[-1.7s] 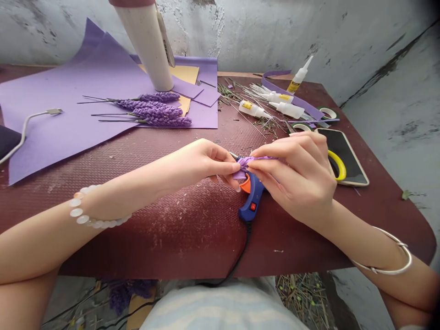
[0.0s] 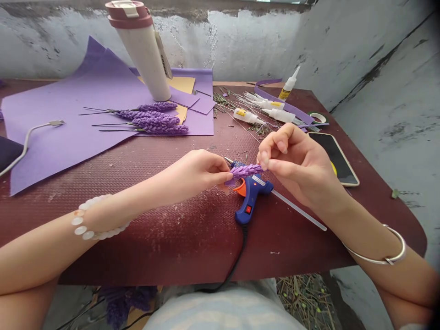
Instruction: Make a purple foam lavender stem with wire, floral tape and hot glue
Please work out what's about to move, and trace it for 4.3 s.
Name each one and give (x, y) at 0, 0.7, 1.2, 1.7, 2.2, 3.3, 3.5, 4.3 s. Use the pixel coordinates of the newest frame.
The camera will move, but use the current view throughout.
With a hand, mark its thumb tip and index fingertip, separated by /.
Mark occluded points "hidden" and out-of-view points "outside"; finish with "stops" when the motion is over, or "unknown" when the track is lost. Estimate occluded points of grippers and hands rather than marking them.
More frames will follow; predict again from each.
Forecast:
purple foam lavender stem on wire: (241, 171) (236, 162) (234, 159) (235, 162) (236, 164) (238, 167) (235, 168) (238, 175)
left hand: (235, 176)/(231, 186) (232, 169)/(227, 177) (229, 166)/(227, 175) (230, 167)/(226, 177) (232, 169)/(227, 178) (232, 173)/(226, 182) (233, 172)/(229, 181) (240, 180)/(238, 197)
right hand: (265, 163)/(287, 152) (254, 174)/(273, 167) (250, 170)/(266, 166) (251, 174)/(264, 167) (254, 173)/(265, 167) (272, 194)/(274, 176) (255, 184)/(261, 181) (241, 175)/(239, 176)

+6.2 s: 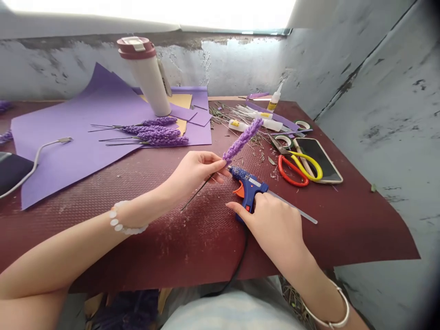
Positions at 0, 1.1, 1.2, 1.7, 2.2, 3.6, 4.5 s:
purple foam lavender stem on wire: (234, 149) (234, 153) (234, 154) (237, 157) (236, 159) stops
blue hot glue gun: (250, 186) (297, 202) (298, 206) (277, 207) stops
left hand: (232, 162)/(229, 170) (227, 161)/(225, 174) (228, 163)/(227, 176) (230, 166)/(230, 179) stops
right hand: (231, 202)/(253, 209) (277, 212)/(274, 207) (270, 214)/(269, 213) (258, 215)/(251, 218) (255, 212)/(252, 218) (255, 213)/(259, 226) (256, 213)/(261, 228)

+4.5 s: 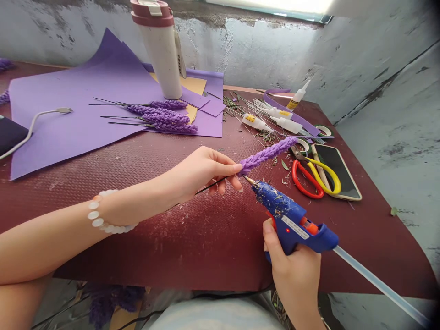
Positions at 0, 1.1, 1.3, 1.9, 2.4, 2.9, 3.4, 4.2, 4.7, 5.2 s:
purple foam lavender stem on wire: (252, 161) (253, 164) (253, 164) (252, 161) (251, 161) (250, 157) (251, 162) (253, 165) (241, 148) (240, 147)
blue hot glue gun: (290, 219) (289, 219) (288, 220) (288, 220) (290, 220) (302, 219) (292, 226) (290, 221) (280, 211) (271, 207)
left hand: (246, 169)/(243, 182) (244, 171)/(243, 184) (245, 171)/(243, 183) (244, 169)/(242, 182) (243, 169)/(242, 182) (243, 165)/(239, 177) (244, 168)/(242, 182) (246, 171)/(243, 185) (233, 156)/(232, 164) (232, 155)/(232, 163)
right hand: (266, 222)/(268, 238) (263, 223)/(257, 220) (262, 224)/(255, 221) (261, 224)/(255, 222) (264, 223)/(258, 224) (277, 219)/(267, 221) (269, 227)/(259, 227) (269, 222)/(259, 225) (275, 219)/(267, 216) (270, 210)/(274, 205)

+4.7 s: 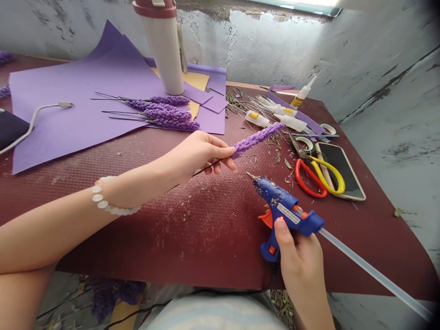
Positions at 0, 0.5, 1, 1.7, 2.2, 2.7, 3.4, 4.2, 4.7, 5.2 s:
purple foam lavender stem on wire: (245, 144) (244, 143) (250, 157) (253, 184) (256, 182) (258, 183) (263, 191) (265, 197) (262, 173) (255, 171)
blue hot glue gun: (283, 209) (274, 204) (283, 214) stops
left hand: (236, 152)/(235, 161) (235, 151)/(235, 159) (243, 164)/(238, 174) (255, 185)/(249, 195) (256, 180)/(249, 198) (259, 184)/(257, 199) (258, 192)/(267, 205) (262, 198)/(264, 213) (253, 166)/(259, 178) (252, 179)/(255, 176)
right hand: (278, 216)/(269, 214) (272, 208)/(276, 203) (292, 245)/(311, 272) (259, 183)/(247, 185) (264, 179)/(252, 179) (268, 181)/(255, 179) (271, 188)/(262, 188) (267, 196)/(262, 196) (268, 173)/(267, 173) (262, 169)/(260, 169)

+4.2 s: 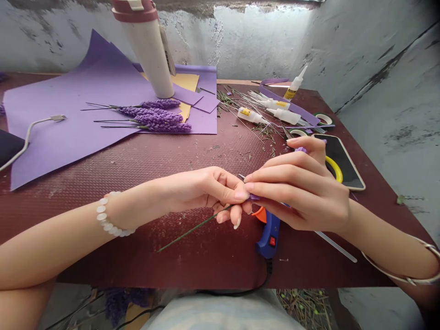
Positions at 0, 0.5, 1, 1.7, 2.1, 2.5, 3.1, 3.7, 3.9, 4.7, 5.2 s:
purple foam lavender stem on wire: (253, 197) (251, 172) (244, 170) (247, 171) (246, 173) (245, 173) (249, 173) (246, 174) (246, 173) (244, 161) (244, 164)
left hand: (250, 198)/(251, 213) (241, 165)/(248, 178) (241, 179)/(245, 175) (244, 175)/(244, 177) (244, 177)/(241, 181) (238, 176)/(238, 180) (234, 174)/(234, 183) (237, 175)/(235, 181) (235, 173)/(234, 179) (227, 163)/(225, 169) (227, 166)/(226, 171)
right hand: (256, 196)/(249, 196) (257, 172)/(256, 172) (252, 168)/(250, 168) (254, 171)/(251, 170) (252, 172)/(251, 172) (250, 171)/(247, 169) (247, 182)/(244, 168) (251, 175)/(246, 175) (256, 173)/(246, 173) (280, 169)/(285, 179) (285, 174)/(289, 177)

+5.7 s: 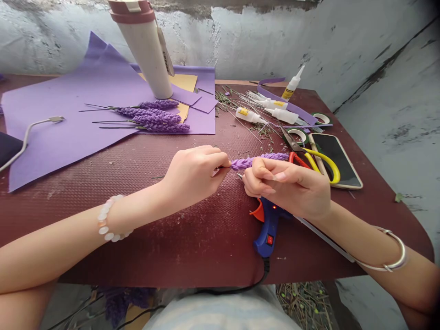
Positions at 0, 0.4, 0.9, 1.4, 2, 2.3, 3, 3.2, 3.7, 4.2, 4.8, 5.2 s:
purple foam lavender stem on wire: (241, 164) (242, 164) (242, 164) (242, 165) (242, 165) (243, 166) (243, 176) (242, 177) (241, 175) (242, 175) (245, 173) (245, 172)
left hand: (224, 166)/(224, 171) (225, 167)/(223, 171) (224, 167)/(224, 171) (225, 166)/(224, 171) (225, 166)/(224, 172) (225, 167)/(224, 172) (227, 176)/(229, 182) (229, 179)/(231, 185) (234, 178)/(236, 180) (234, 174)/(232, 179) (235, 174)/(232, 181) (239, 177)/(238, 178)
right hand: (276, 179)/(278, 180) (276, 181)/(278, 181) (276, 186)/(279, 183) (273, 184)/(277, 187) (273, 189)/(278, 186) (279, 185)/(284, 185) (242, 180)/(236, 174) (244, 179)/(238, 177) (244, 176)/(241, 179) (244, 178)/(240, 178) (245, 176)/(241, 175) (247, 174)/(243, 171)

